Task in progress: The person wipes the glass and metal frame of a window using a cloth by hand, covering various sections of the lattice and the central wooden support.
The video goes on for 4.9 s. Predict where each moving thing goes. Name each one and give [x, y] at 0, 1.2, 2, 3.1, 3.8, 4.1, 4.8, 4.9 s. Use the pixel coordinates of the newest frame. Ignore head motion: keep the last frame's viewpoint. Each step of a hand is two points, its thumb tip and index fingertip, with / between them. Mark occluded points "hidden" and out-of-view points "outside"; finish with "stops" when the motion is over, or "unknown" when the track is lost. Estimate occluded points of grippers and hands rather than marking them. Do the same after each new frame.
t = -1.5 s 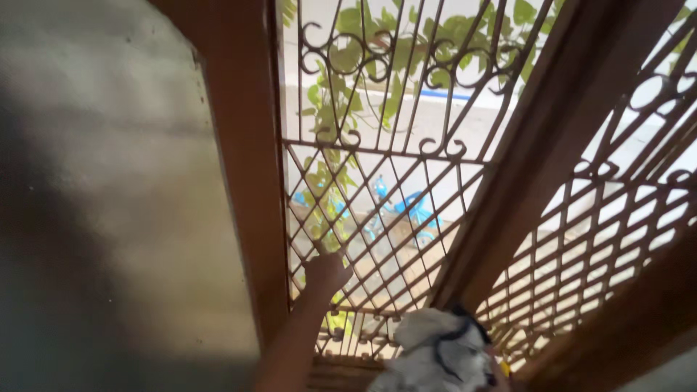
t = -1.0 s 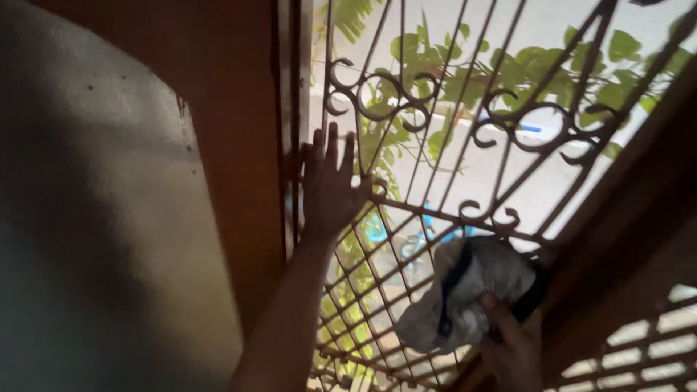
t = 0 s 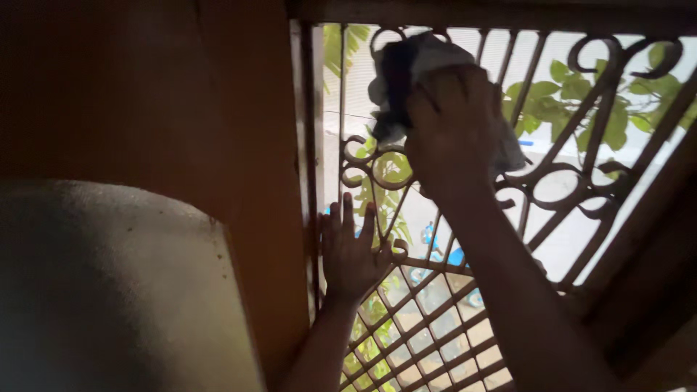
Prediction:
grey cloth with dark trim: [427, 76] outside outside [675, 186] outside [646, 176] outside [622, 374]
left hand: [391, 241]/[372, 207] [386, 241]/[362, 211] [380, 255]/[356, 225] [436, 226]/[446, 164] [431, 225]/[461, 174] [441, 235]/[462, 178] [445, 244]/[462, 182] [446, 239]/[462, 179]
right hand: [399, 118]/[400, 106] outside outside [578, 211]/[574, 185] [602, 103]/[618, 84] [563, 177]/[568, 162] [554, 391]/[545, 376] [579, 380]/[582, 371]

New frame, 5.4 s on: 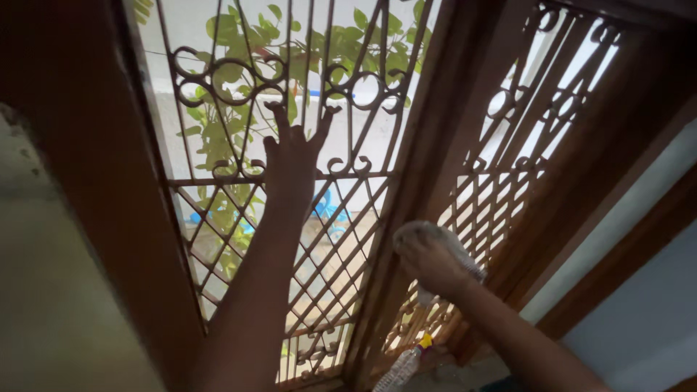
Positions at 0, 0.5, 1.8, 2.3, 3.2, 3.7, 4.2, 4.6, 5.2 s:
grey cloth with dark trim: [441, 250] [470, 57] outside outside [558, 33] [530, 35] [400, 11] [396, 27] [364, 233]
left hand: [303, 155]/[327, 107] [296, 168]/[303, 109] [400, 73]/[383, 20] [381, 77]/[384, 14] [369, 81]/[371, 21] [372, 78]/[372, 18] [371, 63]/[368, 10] [371, 64]/[370, 13] [374, 62]/[378, 11]
right hand: [414, 268]/[401, 248] [465, 62]/[471, 15] outside outside [536, 27]/outside [505, 24]/outside [385, 46]/outside [385, 44]/outside [346, 229]/[347, 216]

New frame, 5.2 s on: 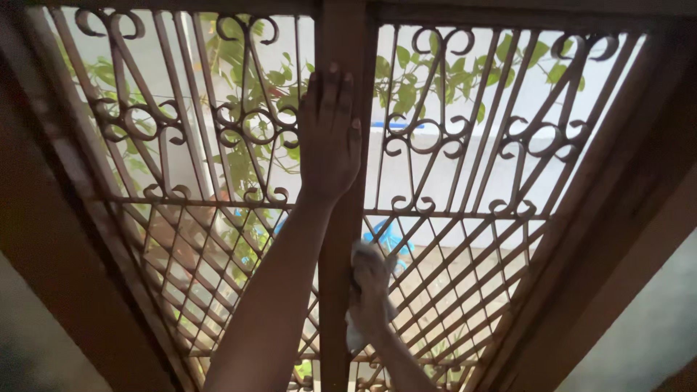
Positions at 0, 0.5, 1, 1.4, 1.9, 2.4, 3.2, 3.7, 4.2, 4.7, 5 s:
grey cloth with dark trim: [368, 285] [361, 265] [358, 321] [380, 181] [401, 101] [374, 112] [374, 260] [346, 317] [346, 294] [380, 274] [386, 280]
left hand: [354, 119]/[349, 74] [357, 122]/[354, 81] [355, 124]/[350, 84] [358, 127]/[353, 87] [361, 126]/[350, 86] [354, 126]/[347, 85] [352, 139]/[344, 100] [337, 260]/[339, 227] [341, 256]/[347, 225] [293, 251]/[303, 236] [317, 260]/[330, 251]
right hand: [351, 279]/[349, 266] [351, 261]/[356, 239] [375, 288]/[373, 274] [378, 138]/[375, 125] [378, 54]/[391, 30] [379, 52]/[369, 61] [369, 233]/[370, 219] [338, 293]/[357, 272] [344, 284]/[361, 256] [347, 300]/[339, 275] [369, 303]/[350, 285]

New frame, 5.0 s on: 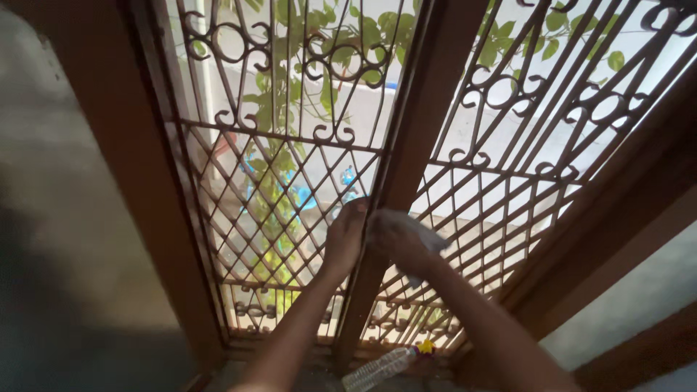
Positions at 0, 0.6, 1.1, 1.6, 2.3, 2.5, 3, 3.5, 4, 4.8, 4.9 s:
grey cloth with dark trim: [408, 234] [414, 240] [429, 60] [360, 273] [412, 176] [449, 58] [440, 71] [451, 73] [449, 105] [429, 225] [441, 218]
left hand: [359, 206]/[367, 200] [357, 223]/[361, 222] [390, 120]/[357, 77] [396, 116]/[389, 78] [392, 126]/[389, 87] stops
right hand: [390, 253]/[373, 236] [401, 262]/[378, 245] [401, 77]/[398, 28] [367, 263]/[368, 232] [417, 161]/[415, 141] [433, 75]/[445, 30] [403, 86]/[397, 50] [417, 84]/[409, 64] [391, 131]/[385, 93] [440, 217]/[441, 202] [459, 216]/[477, 209]

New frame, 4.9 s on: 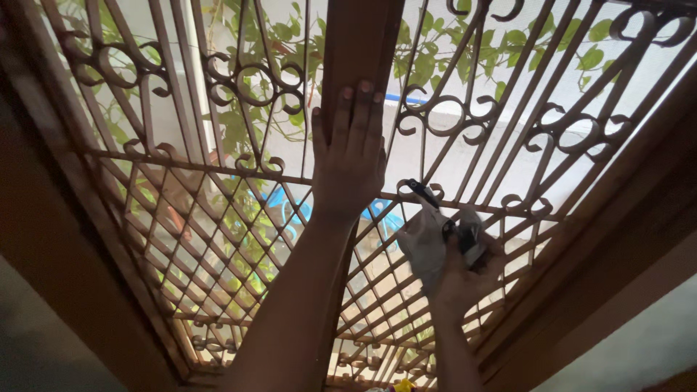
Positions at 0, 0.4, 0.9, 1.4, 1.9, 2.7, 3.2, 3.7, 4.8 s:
grey cloth with dark trim: [436, 242] [403, 261] [403, 254] [413, 211] [408, 241] [398, 244] [398, 259] [403, 265] [378, 260]
right hand: [455, 241]/[475, 233] [394, 243]/[410, 239] [405, 229]/[426, 221] [411, 190]/[420, 174] [434, 217]/[439, 215] [402, 199]/[405, 178] [416, 204]/[425, 199] [399, 205]/[418, 186] [377, 219]/[387, 211]

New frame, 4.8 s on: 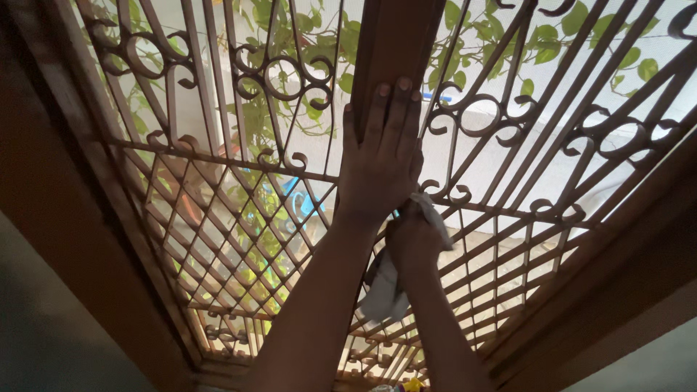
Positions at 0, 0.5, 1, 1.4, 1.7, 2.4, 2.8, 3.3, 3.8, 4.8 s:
grey cloth with dark trim: [397, 259] [392, 270] [378, 281] [419, 278] [419, 272] [414, 269] [400, 258] [455, 269] [421, 286] [489, 255]
left hand: [415, 137]/[414, 92] [412, 140]/[411, 97] [412, 137]/[405, 93] [411, 139]/[404, 93] [408, 140]/[401, 93] [406, 137]/[402, 91] [407, 136]/[404, 89] [406, 138]/[401, 92] [403, 136]/[399, 90] [393, 138]/[388, 91]
right hand: [398, 218]/[409, 210] [408, 232]/[414, 236] [397, 213]/[390, 217] [438, 240]/[449, 248] [428, 222]/[435, 225] [446, 221]/[441, 206] [432, 221]/[424, 207] [457, 210]/[466, 206] [471, 227]/[477, 224] [539, 211]/[536, 196]

